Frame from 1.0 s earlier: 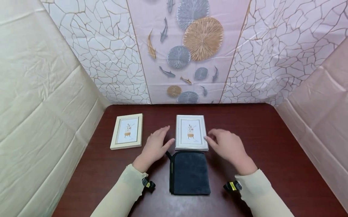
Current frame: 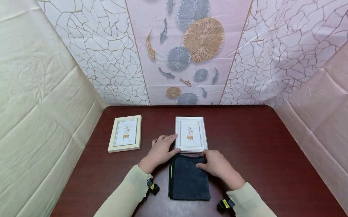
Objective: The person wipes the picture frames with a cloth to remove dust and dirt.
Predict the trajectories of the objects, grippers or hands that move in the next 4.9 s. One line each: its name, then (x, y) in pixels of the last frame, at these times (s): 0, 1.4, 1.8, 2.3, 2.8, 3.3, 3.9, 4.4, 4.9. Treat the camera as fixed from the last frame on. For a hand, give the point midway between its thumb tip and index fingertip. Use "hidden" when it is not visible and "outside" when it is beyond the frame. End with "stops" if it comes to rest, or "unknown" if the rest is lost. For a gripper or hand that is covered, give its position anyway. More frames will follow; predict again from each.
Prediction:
dark grey folded cloth with yellow lining: (189, 178) (225, 167) (215, 158) (214, 157) (212, 157) (209, 154) (208, 146) (207, 140) (206, 131)
right hand: (203, 162) (223, 150) (209, 138) (208, 142) (205, 145) (206, 142) (205, 135) (204, 130) (204, 123)

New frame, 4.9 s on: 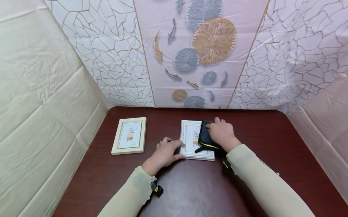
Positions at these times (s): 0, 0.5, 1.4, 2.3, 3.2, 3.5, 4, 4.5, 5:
dark grey folded cloth with yellow lining: (213, 136) (213, 135) (212, 133) (201, 130) (200, 129) (202, 130) (208, 132) stops
right hand: (211, 128) (210, 127) (206, 125) (192, 125) (191, 124) (194, 124) (202, 125) (205, 125) (207, 125)

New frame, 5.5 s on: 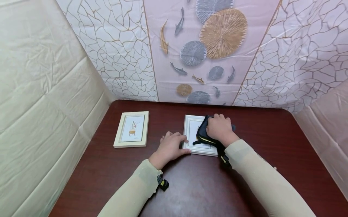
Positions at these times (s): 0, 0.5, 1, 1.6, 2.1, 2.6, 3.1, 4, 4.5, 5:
dark grey folded cloth with yellow lining: (213, 131) (213, 136) (214, 143) (215, 152) (215, 159) (215, 159) (216, 157) (214, 155) (214, 149) (215, 141)
right hand: (212, 124) (213, 128) (214, 134) (214, 140) (214, 146) (213, 148) (211, 148) (208, 147) (209, 141) (209, 134)

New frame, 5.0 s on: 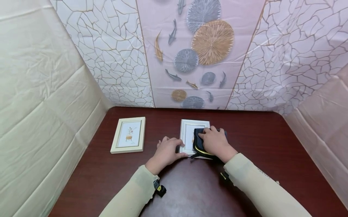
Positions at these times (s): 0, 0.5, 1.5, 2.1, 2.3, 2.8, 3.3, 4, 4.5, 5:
dark grey folded cloth with yellow lining: (209, 143) (209, 138) (207, 137) (201, 136) (201, 136) (201, 136) (201, 137) (201, 144) (202, 151) (203, 155)
right hand: (204, 136) (204, 132) (201, 132) (194, 132) (193, 132) (193, 132) (193, 133) (194, 139) (194, 145) (195, 148)

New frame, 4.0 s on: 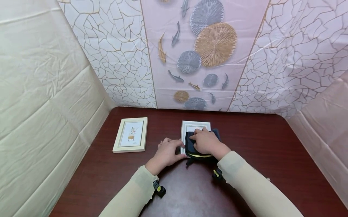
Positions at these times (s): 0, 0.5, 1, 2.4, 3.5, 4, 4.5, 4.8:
dark grey folded cloth with yellow lining: (203, 145) (203, 152) (205, 156) (208, 153) (206, 140) (206, 141) (206, 147) (206, 152)
right hand: (195, 140) (196, 145) (197, 149) (203, 145) (201, 134) (201, 134) (201, 139) (201, 143)

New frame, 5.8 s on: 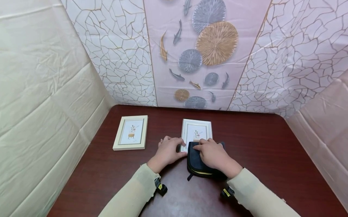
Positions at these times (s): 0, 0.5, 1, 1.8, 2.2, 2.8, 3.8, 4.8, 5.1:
dark grey folded cloth with yellow lining: (207, 159) (205, 161) (205, 161) (213, 163) (216, 164) (219, 163) (219, 173) (197, 181) (190, 179)
right hand: (200, 149) (198, 150) (198, 149) (206, 151) (211, 152) (216, 151) (223, 164) (200, 172) (193, 169)

